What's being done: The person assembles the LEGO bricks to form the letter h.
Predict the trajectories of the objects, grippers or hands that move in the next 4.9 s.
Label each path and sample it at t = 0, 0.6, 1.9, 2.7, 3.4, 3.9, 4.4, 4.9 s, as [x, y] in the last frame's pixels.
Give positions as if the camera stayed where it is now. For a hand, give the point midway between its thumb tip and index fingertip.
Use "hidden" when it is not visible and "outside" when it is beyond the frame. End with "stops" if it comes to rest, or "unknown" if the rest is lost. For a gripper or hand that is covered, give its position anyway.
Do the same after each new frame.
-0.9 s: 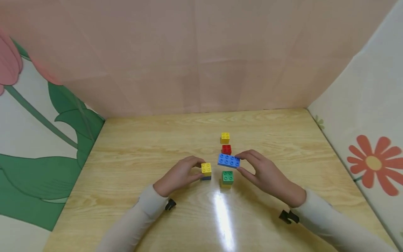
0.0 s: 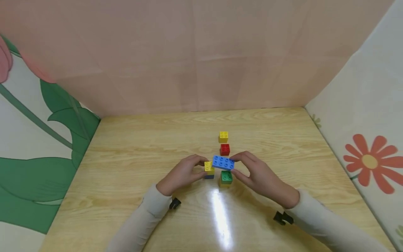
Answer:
yellow-on-blue brick stack: [209, 170] [209, 172] [210, 179] stops
long blue brick: [223, 163] [221, 166] [217, 172] stops
left hand: [216, 168] [215, 170] [215, 175] stops
right hand: [238, 167] [236, 169] [232, 174] stops

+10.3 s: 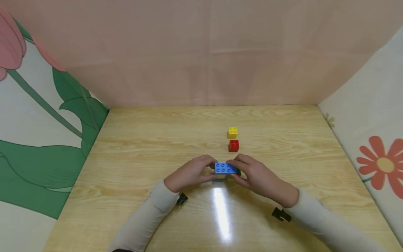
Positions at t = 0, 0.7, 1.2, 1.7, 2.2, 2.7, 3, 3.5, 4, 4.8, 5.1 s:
red square brick: [234, 146] [234, 146] [234, 146] [234, 146] [234, 146] [234, 147] [234, 147] [235, 148] [232, 148] [228, 159] [226, 163]
right hand: [237, 171] [237, 169] [245, 146] [245, 145] [245, 147] [246, 146] [246, 147] [247, 146] [245, 147] [242, 159] [239, 163]

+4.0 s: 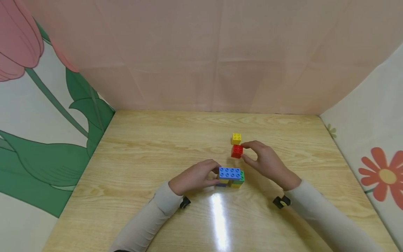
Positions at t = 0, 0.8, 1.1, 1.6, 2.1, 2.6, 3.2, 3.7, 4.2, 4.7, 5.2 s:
red square brick: [237, 152] [233, 162] [231, 166] [228, 169] stops
right hand: [249, 152] [246, 163] [244, 167] [240, 171] [239, 171] stops

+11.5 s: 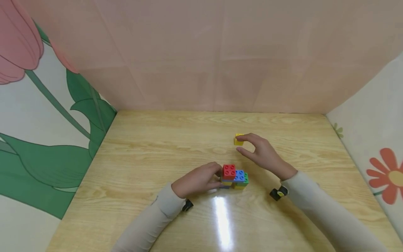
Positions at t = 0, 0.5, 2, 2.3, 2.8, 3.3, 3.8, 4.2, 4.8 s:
yellow square brick: [239, 140] [239, 140] [240, 139] [239, 141] [238, 143] [235, 144] [233, 148] [233, 155] [233, 159]
right hand: [244, 145] [245, 141] [251, 138] [251, 139] [251, 142] [246, 143] [245, 148] [244, 155] [246, 159]

